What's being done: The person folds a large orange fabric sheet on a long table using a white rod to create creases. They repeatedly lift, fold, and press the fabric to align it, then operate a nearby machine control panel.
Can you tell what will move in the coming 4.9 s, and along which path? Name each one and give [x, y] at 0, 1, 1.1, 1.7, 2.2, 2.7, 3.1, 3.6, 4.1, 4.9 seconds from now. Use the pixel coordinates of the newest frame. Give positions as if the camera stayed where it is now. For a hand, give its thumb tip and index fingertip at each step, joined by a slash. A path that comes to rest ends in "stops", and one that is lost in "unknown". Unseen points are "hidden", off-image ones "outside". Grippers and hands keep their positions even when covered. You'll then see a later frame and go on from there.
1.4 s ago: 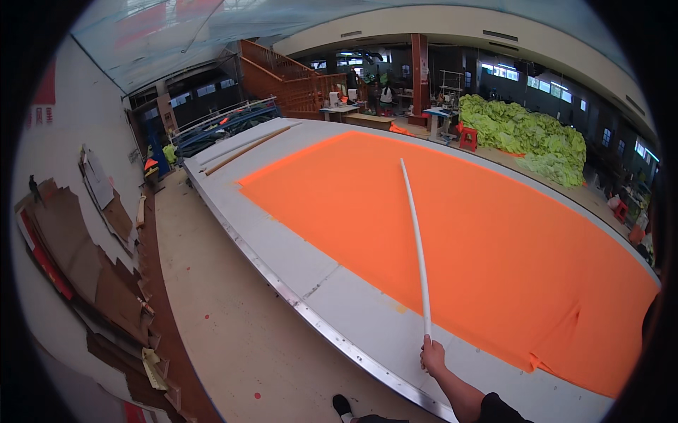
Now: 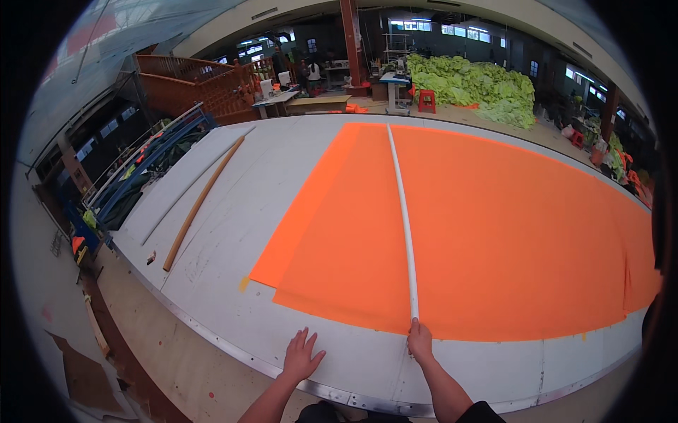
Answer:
long white rod: [407, 224] [328, 197] [329, 197] [332, 206] [324, 205] [307, 196] [309, 202] [326, 220] [325, 237] [538, 300]
large orange fabric sheet: [498, 227] [437, 201] [437, 202] [423, 216] [419, 216] [431, 214] stops
left hand: [324, 354]/[314, 335] [298, 290]/[299, 272] [297, 289]/[298, 271] [268, 287]/[272, 276] [267, 287]/[271, 277] [267, 287]/[271, 277] [266, 285]/[267, 277] [256, 279]/[256, 273] [273, 288]/[275, 283] [533, 414]/[527, 421]
right hand: [416, 319]/[411, 334] [330, 280]/[334, 299] [331, 280]/[335, 298] [333, 279]/[333, 295] [323, 276]/[324, 294] [306, 262]/[310, 278] [301, 276]/[303, 293] [304, 334]/[308, 346] [303, 371]/[309, 379] outside

